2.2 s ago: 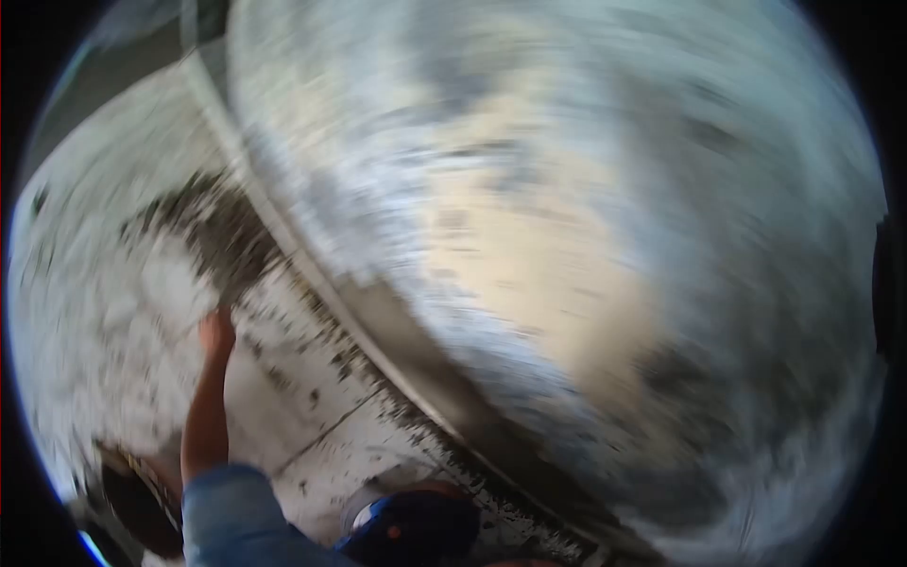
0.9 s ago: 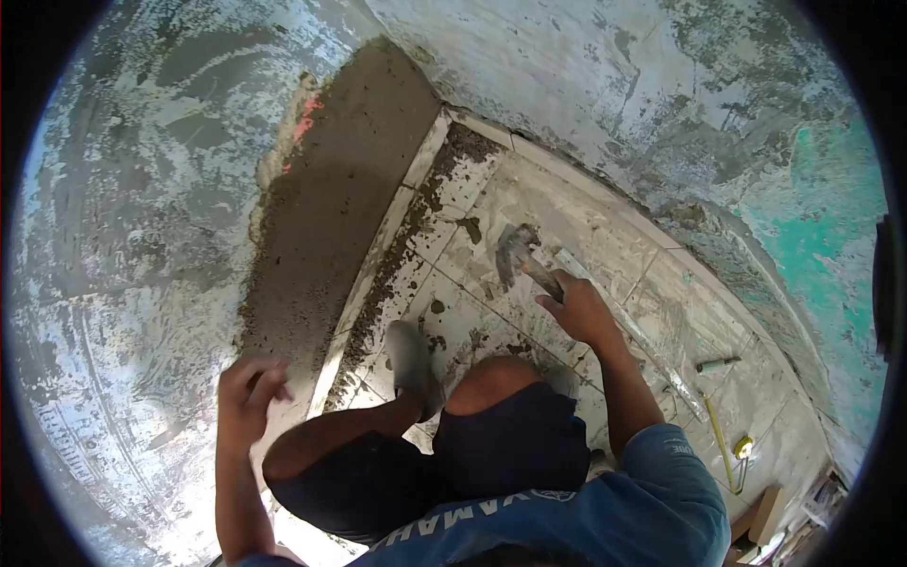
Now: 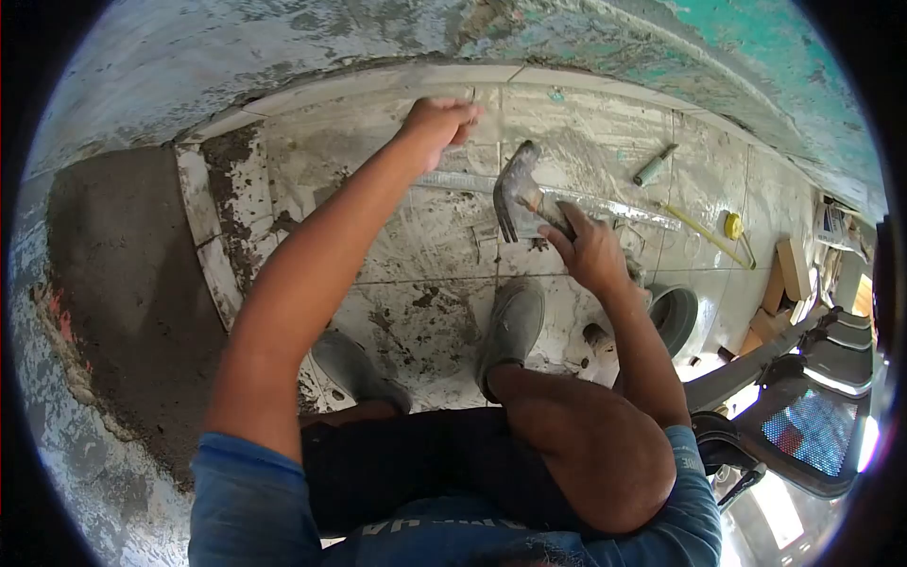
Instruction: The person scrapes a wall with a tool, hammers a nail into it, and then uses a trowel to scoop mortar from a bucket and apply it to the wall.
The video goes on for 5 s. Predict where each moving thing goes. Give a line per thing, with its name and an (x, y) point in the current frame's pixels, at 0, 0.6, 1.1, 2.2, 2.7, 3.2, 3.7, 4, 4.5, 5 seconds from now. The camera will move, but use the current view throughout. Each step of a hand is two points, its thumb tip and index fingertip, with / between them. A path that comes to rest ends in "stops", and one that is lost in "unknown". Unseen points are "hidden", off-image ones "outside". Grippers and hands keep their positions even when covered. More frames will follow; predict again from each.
claw hammer with orange handle: (570, 224) (566, 188) (563, 157) (560, 148) (560, 153) (560, 153) (557, 145) (555, 148) (553, 146) (560, 152)
left hand: (479, 116)/(484, 123) (488, 77)/(497, 84) (488, 75)/(494, 84) (485, 74)/(491, 82) (477, 81)/(484, 89) (481, 73)/(490, 80) (482, 71)/(492, 80) (481, 72)/(491, 80) (484, 75)/(490, 82) (475, 77)/(484, 85)
right hand: (543, 231)/(561, 207) (545, 185)/(555, 158) (541, 169)/(546, 143) (539, 159)/(543, 136) (542, 164)/(546, 139) (542, 163)/(545, 137) (536, 157)/(540, 132) (536, 160)/(541, 136) (532, 155)/(541, 135) (543, 162)/(550, 135)

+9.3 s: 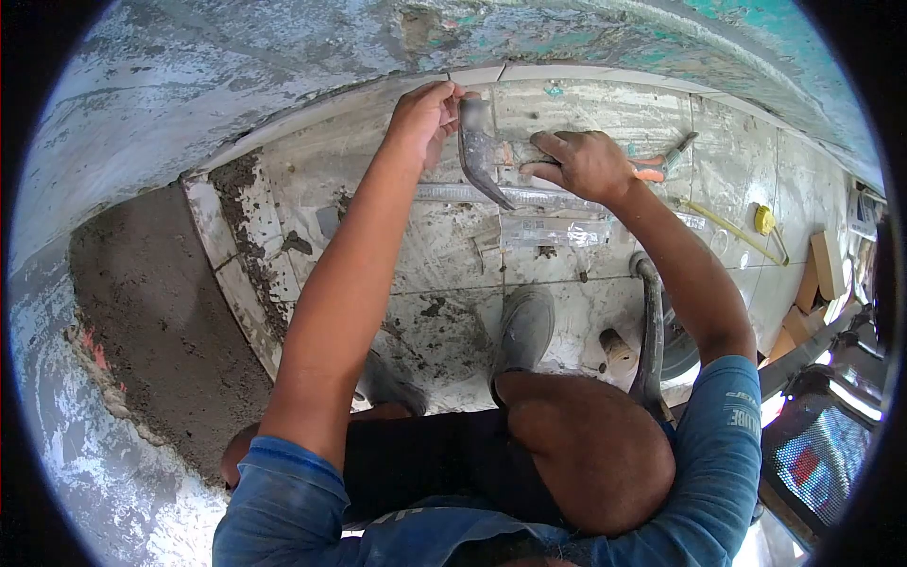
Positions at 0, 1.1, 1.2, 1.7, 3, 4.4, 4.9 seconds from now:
claw hammer with orange handle: (550, 157) (536, 151) (537, 155) (563, 165) (567, 161) (583, 178) (585, 181)
small nail: (449, 79) (447, 76) (446, 76) (481, 82) (476, 73) hidden (484, 74)
left hand: (449, 84)/(457, 90) (445, 76)/(457, 85) (448, 79)/(458, 88) (480, 93)/(486, 101) (474, 77)/(486, 84) (491, 88)/(496, 95) (493, 84)/(500, 96)
right hand: (528, 172)/(537, 138) (514, 166)/(524, 138) (515, 170)/(523, 141) (540, 177)/(552, 149) (543, 172)/(546, 141) (560, 191)/(575, 164) (563, 195)/(578, 168)

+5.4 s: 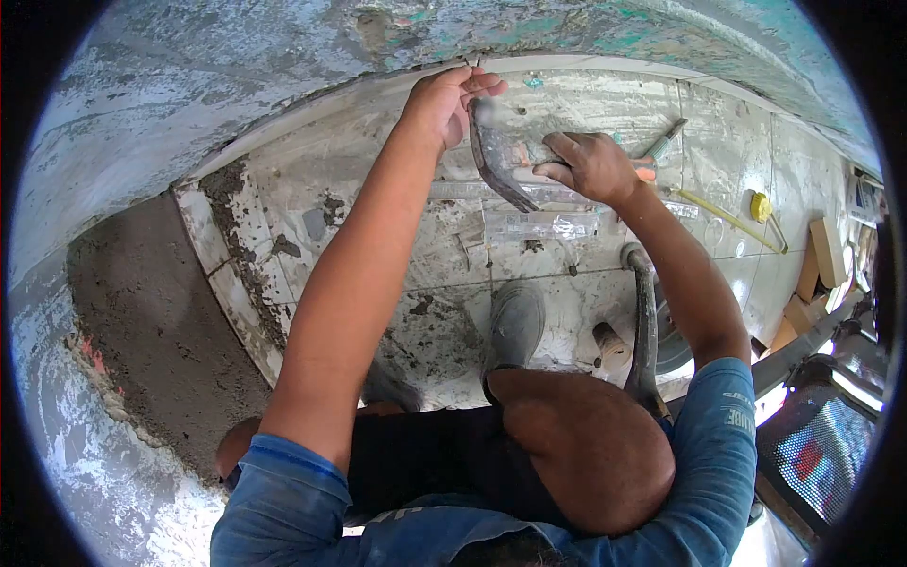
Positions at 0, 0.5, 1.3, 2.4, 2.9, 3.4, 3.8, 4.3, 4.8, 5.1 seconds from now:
claw hammer with orange handle: (558, 157) (554, 148) (562, 153) (557, 149) (565, 154) (557, 145) (569, 175) (523, 293) stops
left hand: (468, 65)/(483, 73) (465, 66)/(483, 72) (470, 69)/(483, 80) (470, 63)/(484, 71) (473, 64)/(488, 74) (469, 62)/(490, 66) (457, 109)/(463, 117) (458, 102)/(437, 92) (469, 101)/(457, 88) (452, 133)/(451, 130)
right hand: (537, 170)/(551, 142) (530, 160)/(549, 136) (542, 165)/(557, 138) (530, 163)/(548, 134) (538, 166)/(556, 139) (533, 155)/(550, 132) (546, 178)/(564, 151) (487, 298)/(506, 277) stops

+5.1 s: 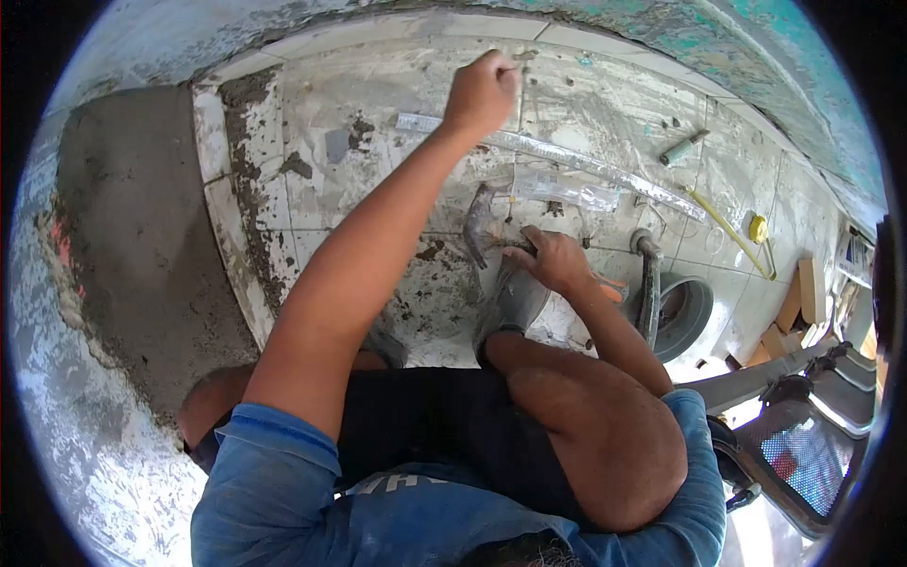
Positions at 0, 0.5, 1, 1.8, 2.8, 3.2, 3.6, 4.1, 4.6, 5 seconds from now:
claw hammer with orange handle: (540, 257) (514, 241) (490, 231) stops
left hand: (516, 76)/(514, 74) (365, 160)/(367, 154) (312, 262)/(313, 256) (330, 254)/(330, 247) (342, 308)/(328, 294) (342, 306)/(329, 293) (339, 307)/(328, 292) (338, 307)/(328, 292) (339, 306)/(328, 293) (347, 298)/(337, 288)
right hand: (512, 253)/(528, 236) (478, 251)/(484, 229) (457, 250)/(457, 229) (446, 164)/(438, 128) unknown

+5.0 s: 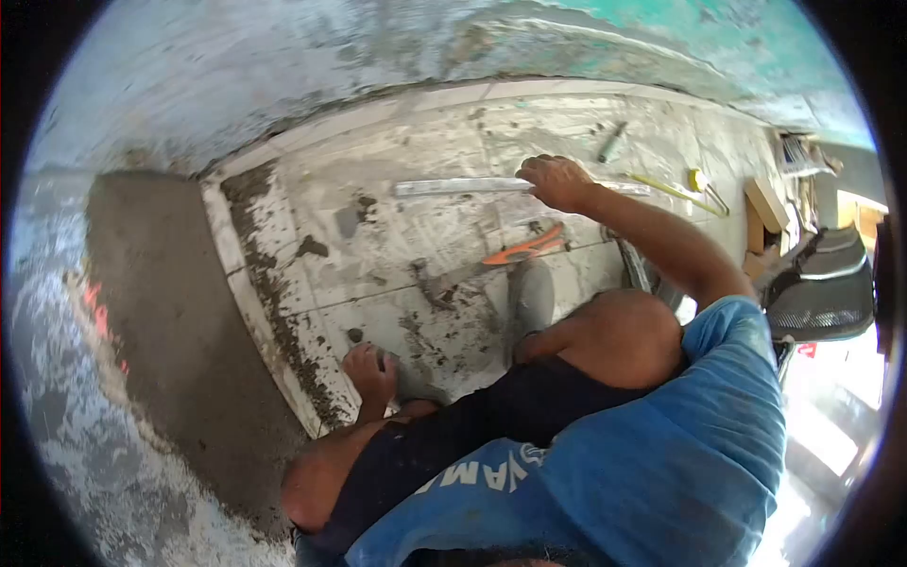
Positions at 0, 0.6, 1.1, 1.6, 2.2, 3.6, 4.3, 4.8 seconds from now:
long aluminium straightedge: (527, 184) (567, 176) (624, 181) (624, 181) (624, 181) (624, 181) (624, 181) hidden
pink plastic sieve bowl: hidden hidden hidden hidden (618, 402) (556, 467) (686, 472) (705, 423)
left hand: (385, 357)/(375, 350) (333, 311)/(322, 300) (344, 272)/(332, 256) (334, 264)/(317, 246) (418, 187)/(412, 157) (545, 149)/(562, 118) (509, 172)/(496, 122) unknown
right hand: (532, 192)/(523, 178) (577, 174)/(567, 165) (524, 231)/(514, 209) (537, 227)/(537, 205) (599, 413)/(604, 403) (542, 495)/(538, 495) (668, 490)/(667, 483) unknown

